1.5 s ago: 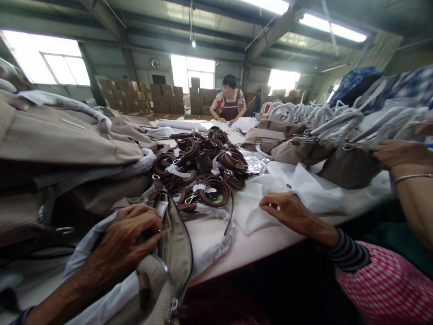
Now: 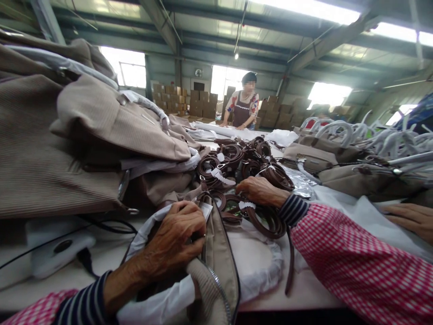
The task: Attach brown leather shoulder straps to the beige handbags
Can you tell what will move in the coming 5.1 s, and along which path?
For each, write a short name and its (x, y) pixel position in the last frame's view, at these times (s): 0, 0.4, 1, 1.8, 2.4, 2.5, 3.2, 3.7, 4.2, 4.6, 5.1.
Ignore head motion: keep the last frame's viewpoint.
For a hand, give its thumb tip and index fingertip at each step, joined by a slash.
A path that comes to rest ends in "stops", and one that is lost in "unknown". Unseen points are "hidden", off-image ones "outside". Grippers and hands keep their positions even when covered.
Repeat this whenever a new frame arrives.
right hand: (245, 194)/(237, 195) (240, 192)/(241, 195) (245, 191)/(246, 192) (286, 225)/(277, 222) (258, 192)/(256, 195) (260, 191)/(260, 195) (253, 192)/(249, 196) (256, 195)/(251, 196) (255, 199)/(252, 200) (251, 200)/(251, 199) (267, 201)/(268, 204)

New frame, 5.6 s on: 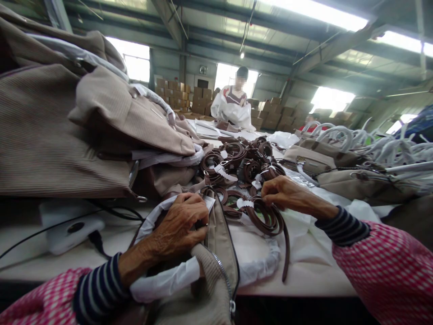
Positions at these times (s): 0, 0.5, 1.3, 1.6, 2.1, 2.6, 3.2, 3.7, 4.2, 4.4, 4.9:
beige corduroy handbag with wrapped handles: (212, 262) (212, 261) (212, 262) (211, 263) (197, 285) (194, 290) (190, 293) (195, 278) (199, 278) (192, 291) (194, 289)
coiled brown leather strap: (262, 215) (262, 215) (263, 216) (264, 218) (244, 215) (241, 215) (248, 220) (245, 219) (248, 211) (243, 212) (253, 220)
left hand: (204, 225)/(201, 229) (206, 225)/(201, 229) (202, 222)/(199, 226) (203, 219)/(199, 225) (202, 215)/(198, 224) (200, 215)/(195, 223) (198, 222)/(198, 228) (199, 226)/(201, 225) (213, 215)/(206, 209) (204, 215)/(208, 215) (197, 225)/(202, 225)
right hand: (266, 201)/(266, 205) (263, 202)/(263, 207) (242, 196)/(246, 199) (249, 197)/(249, 201) (219, 228)/(227, 235) (213, 227)/(217, 232) (208, 228)/(211, 231) (212, 233)/(206, 230) (219, 223)/(211, 221) (219, 224)/(214, 225) (219, 232)/(216, 231)

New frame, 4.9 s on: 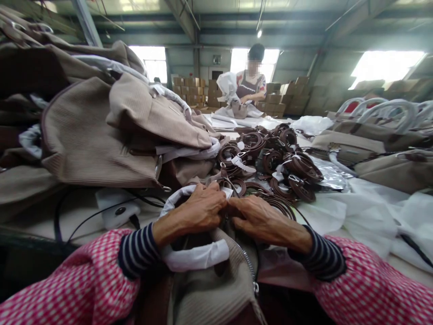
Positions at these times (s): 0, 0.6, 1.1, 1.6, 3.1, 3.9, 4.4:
beige corduroy handbag with wrapped handles: (216, 271) (226, 262) (224, 254) (222, 255) (220, 261) (227, 266) (224, 251)
coiled brown leather strap: (274, 212) (275, 223) (267, 219) (263, 221) (259, 220) (273, 216) (285, 198)
left hand: (216, 214)/(221, 214) (239, 193)/(235, 200) (237, 198)/(234, 200) (233, 194)/(230, 188) (230, 195)/(223, 191) (222, 249)/(232, 262) (206, 234)/(213, 250)
right hand: (238, 221)/(235, 220) (260, 191)/(264, 199) (239, 182)/(242, 182) (234, 186)/(238, 195) (224, 191)/(229, 197) (268, 238)/(275, 241) (277, 212)/(287, 217)

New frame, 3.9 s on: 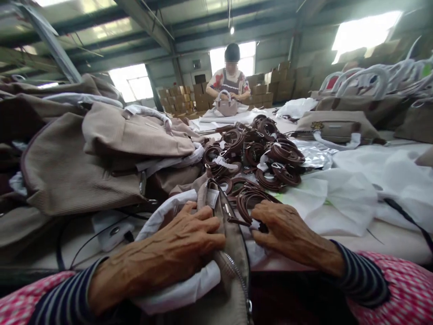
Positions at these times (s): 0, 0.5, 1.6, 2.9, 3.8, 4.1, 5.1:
beige corduroy handbag with wrapped handles: (213, 262) (209, 249) (221, 247) (192, 254) (191, 257) (191, 257) (196, 257)
coiled brown leather strap: (257, 206) (262, 187) (243, 173) (216, 192) (216, 225) stops
left hand: (208, 247)/(217, 257) (189, 236)/(198, 250) (208, 232)/(209, 246) (199, 207)/(190, 220) (202, 216)/(191, 229) (203, 214)/(193, 227) (206, 219)/(196, 227)
right hand: (256, 227)/(261, 229) (257, 202)/(267, 204) (238, 162)/(233, 153) (204, 228)/(206, 228) (212, 222)/(211, 225) (211, 228)/(211, 226) (232, 217)/(218, 209)

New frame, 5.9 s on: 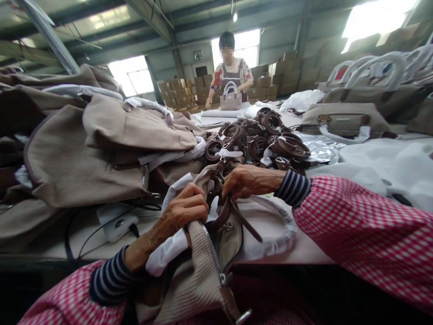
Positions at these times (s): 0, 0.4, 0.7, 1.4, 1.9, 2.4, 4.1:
beige corduroy handbag with wrapped handles: (203, 253) (202, 257) (200, 256) (194, 245) (197, 242) (206, 217) (163, 80)
coiled brown leather strap: (221, 208) (221, 214) (219, 214) (216, 195) (219, 195) hidden hidden
left hand: (211, 217)/(201, 226) (212, 214)/(204, 225) (210, 214)/(201, 223) (208, 208)/(196, 219) (206, 193)/(221, 192) (228, 214)/(228, 208) unknown
right hand: (232, 198)/(222, 199) (237, 202)/(223, 202) (238, 223)/(238, 231) (218, 233)/(223, 234) (211, 233)/(212, 237) (234, 204)/(230, 216) (162, 58)/(166, 59)

